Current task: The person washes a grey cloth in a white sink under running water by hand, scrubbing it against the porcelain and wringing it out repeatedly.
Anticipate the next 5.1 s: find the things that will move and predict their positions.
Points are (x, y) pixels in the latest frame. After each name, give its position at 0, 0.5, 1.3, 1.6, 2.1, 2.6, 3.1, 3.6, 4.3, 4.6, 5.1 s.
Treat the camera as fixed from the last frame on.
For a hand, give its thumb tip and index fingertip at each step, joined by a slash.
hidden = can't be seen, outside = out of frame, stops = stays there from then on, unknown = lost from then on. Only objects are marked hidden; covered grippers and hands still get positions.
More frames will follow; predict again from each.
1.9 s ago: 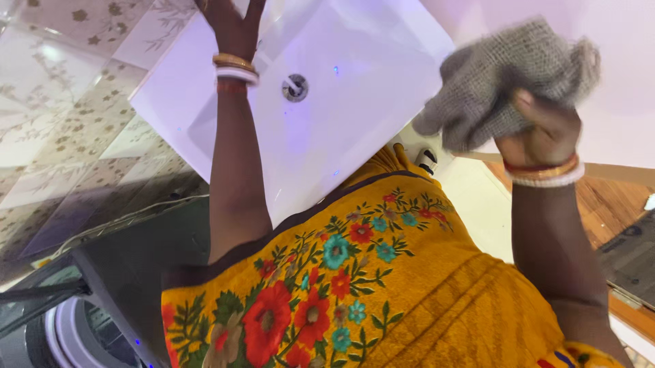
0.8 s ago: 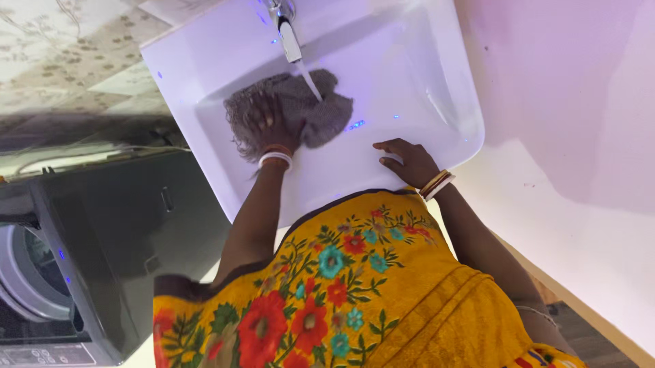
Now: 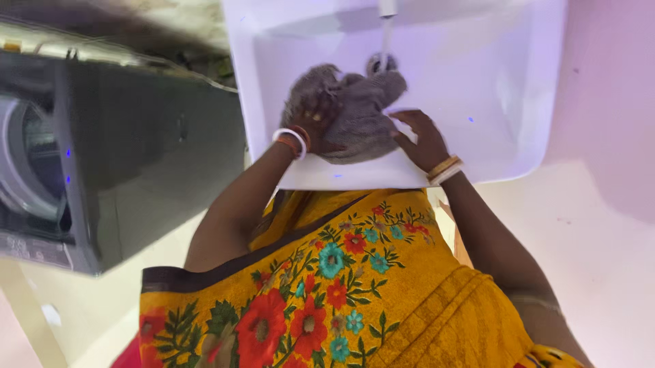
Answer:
grey woven cloth: (346, 112) (372, 120) (326, 123) (352, 66) (432, 64) (312, 47) (324, 106) (420, 106) (299, 35) (309, 16) (444, 39)
left hand: (342, 151)/(340, 106) (391, 159)/(379, 129) (333, 157)/(322, 127) (358, 99)/(355, 71) (432, 113)/(441, 80) (307, 67)/(304, 36) (339, 143)/(338, 133) (398, 149)/(402, 139) (286, 61)/(281, 28) (306, 41)/(294, 6) (424, 82)/(428, 46)
right hand: (394, 137)/(393, 114) (400, 158)/(398, 134) (337, 164)/(330, 141) (362, 104)/(364, 71) (432, 92)/(455, 56) (307, 61)/(312, 32) (340, 136)/(328, 116) (439, 151)/(427, 137) (293, 67)/(290, 34) (309, 48)/(308, 14) (438, 65)/(459, 25)

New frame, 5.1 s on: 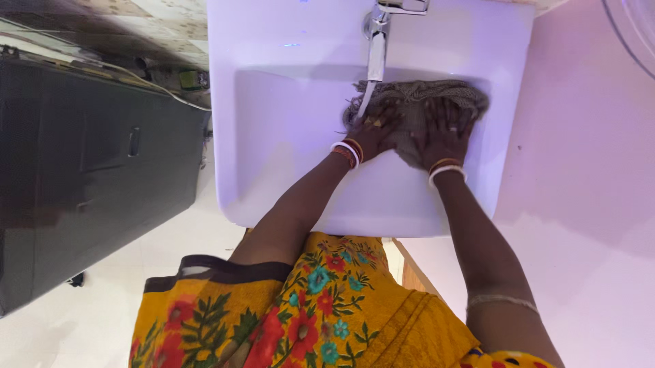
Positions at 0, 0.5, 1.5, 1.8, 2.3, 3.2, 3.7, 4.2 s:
grey woven cloth: (414, 114) (355, 115) (372, 103) (368, 112) (394, 137) (348, 176) (373, 160) (392, 179)
chrome tap lever: (404, 6) (404, 6) (384, 7) (384, 31) stops
left hand: (395, 147)/(400, 117) (342, 131)/(333, 97) (416, 46)/(402, 33) (380, 135)/(384, 77) (392, 152)/(384, 116) (364, 200)/(348, 192) (367, 150)/(368, 137) (397, 156)/(397, 145)
right hand: (408, 136)/(428, 106) (347, 146)/(367, 111) (370, 112)/(375, 89) (364, 125)/(369, 99) (408, 132)/(410, 109) (371, 170)/(349, 155) (361, 170)/(366, 154) (398, 192)/(382, 185)

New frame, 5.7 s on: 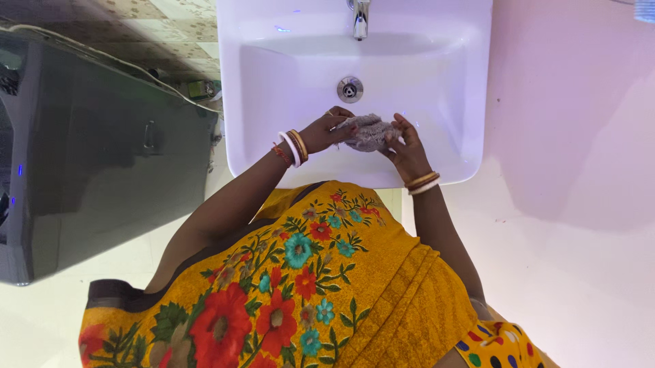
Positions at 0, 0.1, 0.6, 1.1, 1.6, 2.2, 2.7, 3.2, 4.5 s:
grey woven cloth: (368, 133) (364, 128) (345, 104) (321, 95) (305, 99) (298, 2) outside outside (229, 63)
left hand: (355, 133)/(358, 124) (351, 133)/(354, 127) (311, 78)/(316, 87) (302, 66)/(326, 64) (261, 63)/(259, 45) outside (286, 26)/outside (293, 17)/outside (241, 118)/(200, 87)
right hand: (387, 134)/(394, 114) (390, 123)/(390, 110) (377, 133)/(384, 97) (365, 124)/(364, 96) (357, 117)/(364, 103) outside (301, 40)/outside (289, 30)/outside (203, 89)/(194, 54)

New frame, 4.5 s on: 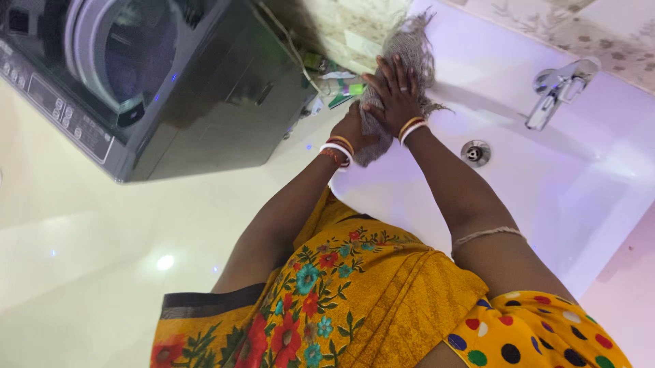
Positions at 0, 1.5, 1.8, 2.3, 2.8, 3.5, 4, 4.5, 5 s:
grey woven cloth: (394, 90) (593, 221) (636, 189) (586, 201) (485, 155) (610, 160) (536, 121) (535, 98) outside
left hand: (376, 140)/(353, 98) (589, 263)/(621, 204) (625, 214)/(643, 164) (567, 218)/(579, 182) (483, 189)/(480, 141) (591, 173)/(605, 143) (528, 150)/(522, 115) (517, 145)/(531, 110) (583, 191)/(604, 158)
right hand: (363, 107)/(369, 73) (595, 245)/(625, 215) (651, 197)/outside (572, 211)/(597, 181) (480, 170)/(491, 133) (604, 157)/(641, 149) (524, 105)/(526, 93) (540, 101)/(541, 80) outside

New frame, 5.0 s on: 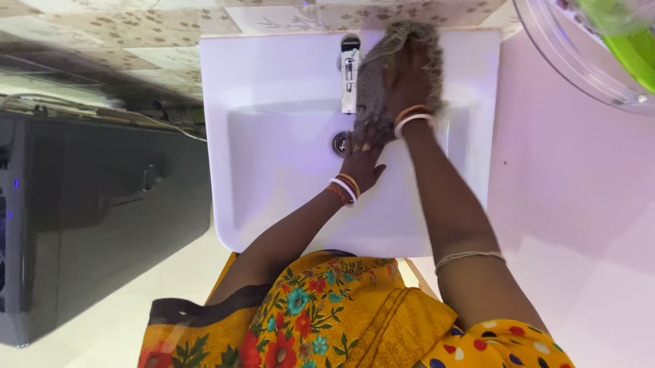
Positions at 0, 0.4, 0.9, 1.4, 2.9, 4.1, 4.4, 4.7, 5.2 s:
grey woven cloth: (397, 80) (426, 80) (444, 85) (440, 168) (368, 99) (242, 93) (243, 143) (254, 195) (267, 197)
left hand: (382, 167)/(380, 134) (381, 175)/(380, 141) (376, 185)/(377, 158) (375, 190)/(376, 165) (316, 209)/(314, 192) (274, 233)/(276, 214) (214, 211)/(213, 200) (241, 213)/(225, 188) (251, 221)/(230, 197)
right hand: (384, 69)/(403, 44) (420, 65)/(432, 31) (476, 68)/(516, 57) (457, 174)/(501, 159) (331, 96)/(349, 68) (187, 95)/(209, 87) (193, 166)/(203, 155) (232, 246)/(222, 219) (264, 184)/(263, 155)

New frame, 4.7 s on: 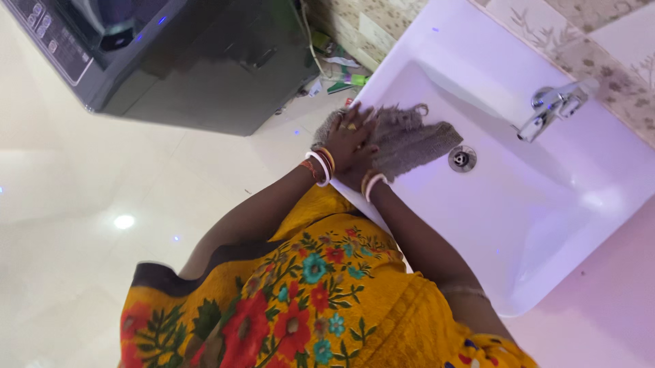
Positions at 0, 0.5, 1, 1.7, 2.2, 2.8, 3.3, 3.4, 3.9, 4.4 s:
grey woven cloth: (389, 141) (395, 150) (384, 185) (444, 232) (373, 181) (518, 245) (436, 201) (415, 181) (437, 162) (497, 204)
left hand: (377, 148)/(378, 118) (370, 160)/(368, 127) (369, 210)/(365, 171) (422, 254)/(435, 224) (369, 207)/(368, 170) (490, 272)/(502, 232) (422, 218)/(427, 184) (409, 188)/(412, 159) (406, 209)/(411, 188) (443, 239)/(458, 209)
right hand: (330, 167)/(337, 139) (396, 137)/(418, 112) (368, 195)/(386, 157) (433, 242)/(451, 217) (365, 194)/(384, 163) (503, 251)/(527, 232) (420, 212)/(439, 183) (397, 198)/(418, 165) (429, 173)/(461, 153) (485, 204)/(539, 201)

